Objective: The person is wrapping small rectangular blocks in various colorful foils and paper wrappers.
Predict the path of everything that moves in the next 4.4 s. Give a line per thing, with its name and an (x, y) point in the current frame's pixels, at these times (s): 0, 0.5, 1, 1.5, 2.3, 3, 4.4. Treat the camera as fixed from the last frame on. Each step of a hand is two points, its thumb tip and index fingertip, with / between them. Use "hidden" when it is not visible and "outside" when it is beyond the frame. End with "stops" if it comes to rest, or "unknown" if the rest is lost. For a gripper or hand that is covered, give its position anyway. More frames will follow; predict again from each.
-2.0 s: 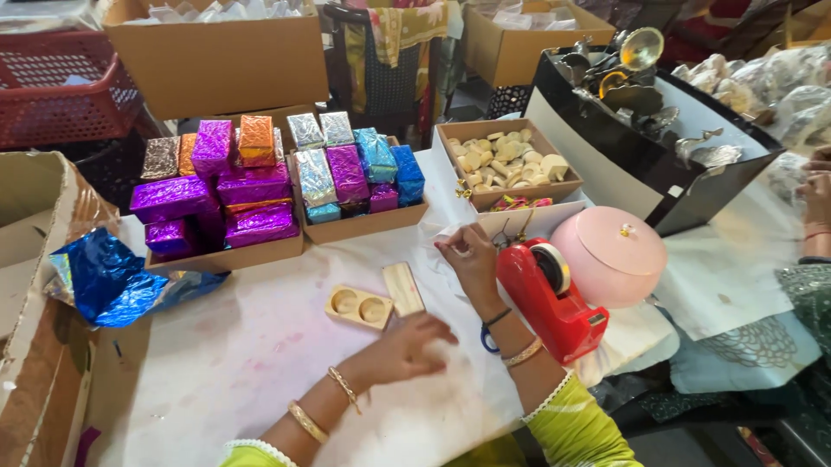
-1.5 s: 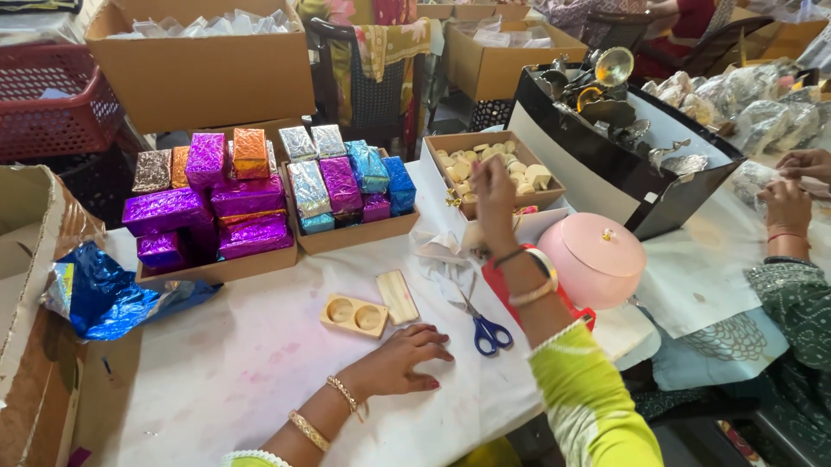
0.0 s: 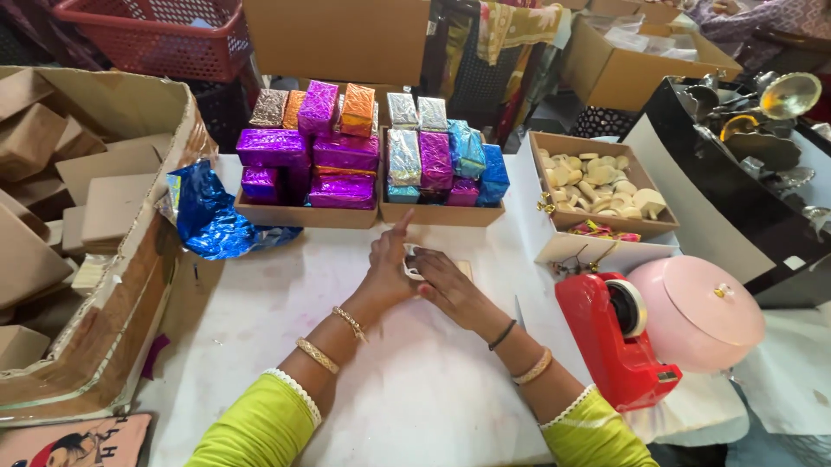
wooden box with two round holes: (412, 265) (436, 281) (441, 272) (455, 285) (460, 284) (411, 263) (394, 264)
white wiping cloth: (413, 259) (442, 276) (442, 296) (468, 270) (477, 263) (451, 269) hidden
left hand: (432, 287)/(410, 214) (438, 271)/(447, 226) (438, 263)/(448, 239) (468, 292)/(454, 229) (478, 313)/(462, 232) (421, 283)/(417, 236) (456, 324)/(461, 310)
right hand: (417, 288)/(411, 262) (461, 282)/(439, 260) (453, 268)/(436, 260) (490, 250)/(465, 259) (470, 240)/(468, 237) (446, 273)/(448, 259) (541, 283)/(531, 271)

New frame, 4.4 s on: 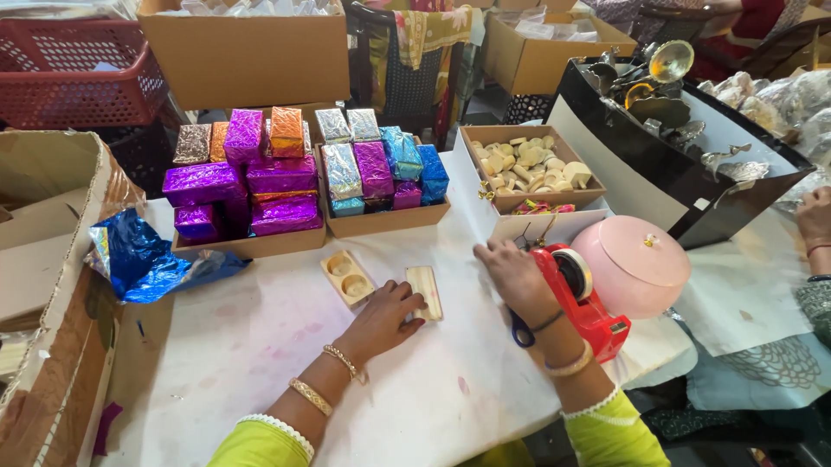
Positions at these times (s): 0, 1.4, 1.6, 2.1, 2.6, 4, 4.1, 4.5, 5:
wooden box with two round holes: (348, 279) (367, 267) (376, 267) (377, 267) (379, 266) (359, 288) (363, 285) (372, 273) (371, 275)
small round wooden piece: hidden (426, 164) (387, 233) (377, 262) (377, 263) hidden hidden (376, 260) (377, 261)
small round wooden piece: hidden hidden hidden hidden (521, 141) (359, 289) (361, 286) stops
left hand: (419, 324)/(422, 309) (380, 287)/(362, 241) (382, 292)/(367, 241) (382, 288)/(370, 262) (382, 291)/(379, 271) (335, 247)/(339, 256) (338, 247)/(341, 255) (366, 270)/(363, 258) (367, 296)/(367, 265)
right hand: (492, 269)/(481, 259) (424, 172)/(427, 150) (389, 243)/(379, 216) (433, 180)/(430, 171) (513, 141)/(518, 132) (356, 280)/(356, 273) (361, 276)/(359, 267) (419, 283)/(396, 253) (440, 293)/(403, 270)

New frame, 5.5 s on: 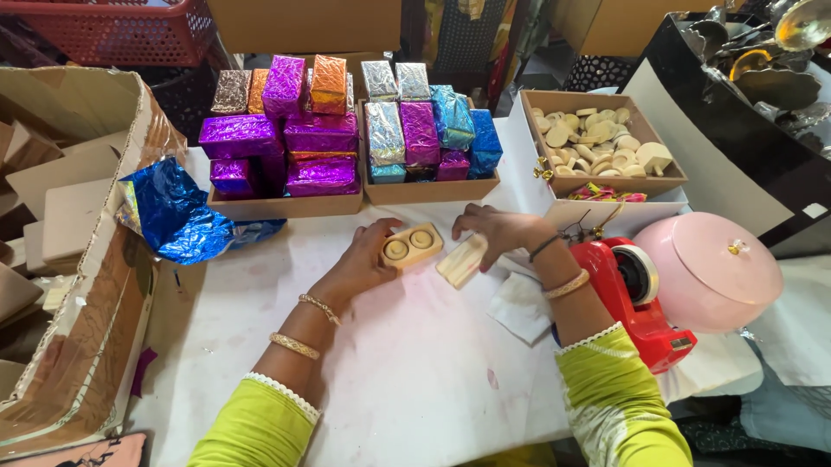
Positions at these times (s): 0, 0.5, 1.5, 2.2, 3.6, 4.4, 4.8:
flat wooden lid: (462, 259) (457, 238) (397, 245) (411, 240) stops
left hand: (395, 272)/(400, 225) (395, 271)/(395, 222) (387, 266)/(389, 223) (370, 275)/(351, 211) outside outside (79, 456)/(54, 450)
right hand: (486, 271)/(459, 237) (476, 258)/(463, 227) (421, 266)/(407, 227) (434, 180)/(425, 189) (436, 196)/(429, 192) (437, 197)/(431, 195) (441, 200)/(438, 198)

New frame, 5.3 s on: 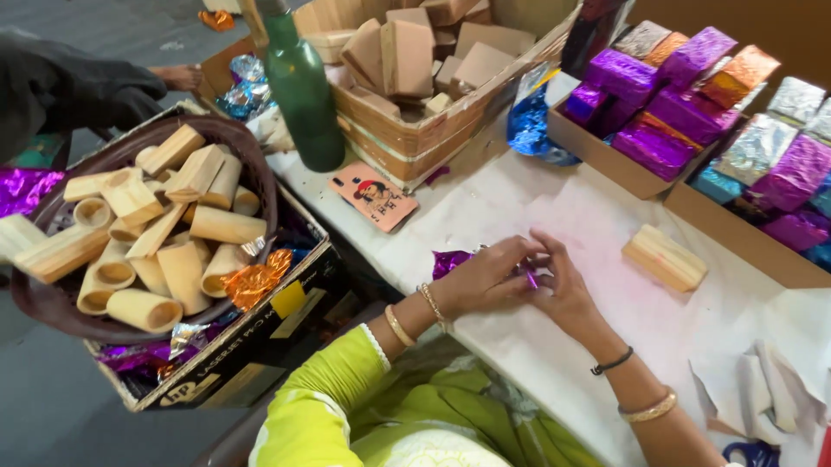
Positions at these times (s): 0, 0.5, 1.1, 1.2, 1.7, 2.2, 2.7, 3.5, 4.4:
purple and silver foil sheet: (478, 265) (522, 271) (540, 290) (562, 299) (628, 289) (626, 265) (632, 264) (626, 275) (619, 298)
left hand: (526, 280)/(540, 252) (359, 259)/(359, 252) (466, 262)/(470, 251) (519, 276)/(531, 253) (625, 286)/(659, 270) (620, 250)/(633, 237) (614, 250)/(624, 241) (617, 243)/(614, 262) (607, 287)/(620, 283)
right hand: (530, 288)/(543, 238) (566, 274)/(565, 254) (595, 273)/(597, 266) (616, 275)/(623, 269) (705, 268)/(741, 264) (677, 273)/(717, 259) (688, 275)/(732, 245) (709, 279)/(741, 264) (676, 267)/(685, 266)

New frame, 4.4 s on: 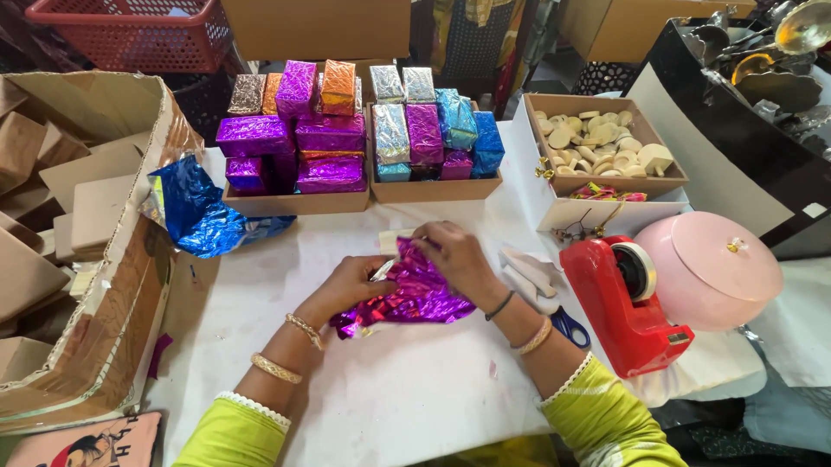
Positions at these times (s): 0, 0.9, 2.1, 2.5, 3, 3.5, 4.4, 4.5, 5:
purple and silver foil sheet: (406, 293) (414, 251) (412, 268) (413, 306) (402, 308) (376, 290) (374, 289) (371, 285) (383, 297)
left hand: (393, 288)/(398, 275) (352, 233)/(351, 241) (358, 245)/(360, 247) (361, 250)/(359, 238) (357, 312)/(360, 283) (326, 332)/(327, 325) (339, 319)/(340, 293) (335, 310)/(335, 293) (331, 323)/(340, 309)
right hand: (415, 244)/(419, 237) (455, 211)/(454, 209) (437, 229)/(438, 219) (386, 310)/(377, 272) (387, 320)/(373, 274) (384, 304)/(369, 274) (387, 289)/(390, 280) (391, 282)/(394, 276) (395, 298)/(399, 310)

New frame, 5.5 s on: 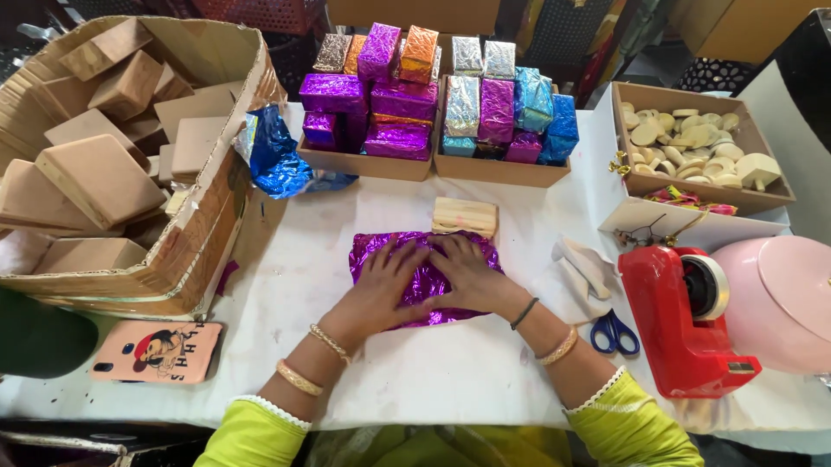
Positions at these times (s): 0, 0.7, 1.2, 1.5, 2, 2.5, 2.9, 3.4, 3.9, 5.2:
purple and silver foil sheet: (423, 278) (431, 276) (431, 277) (438, 281) (415, 269) (415, 267) (425, 273) (426, 271) (449, 277) (447, 298)
left hand: (424, 298)/(418, 249) (411, 304)/(397, 244) (389, 287)/(369, 235) (400, 266)/(390, 237) (456, 299)/(461, 274) (448, 308)/(461, 272) (449, 300)/(460, 260) (448, 283)/(458, 256) (427, 246)/(451, 242) (424, 246)/(444, 239)
right hand: (425, 309)/(421, 250) (470, 309)/(458, 241) (496, 298)/(480, 245) (494, 235)/(502, 234) (503, 229)/(506, 213) (481, 275)/(478, 267) (489, 294)/(474, 268) (495, 286)/(473, 256) (515, 224)/(510, 213) (511, 224)/(514, 213)

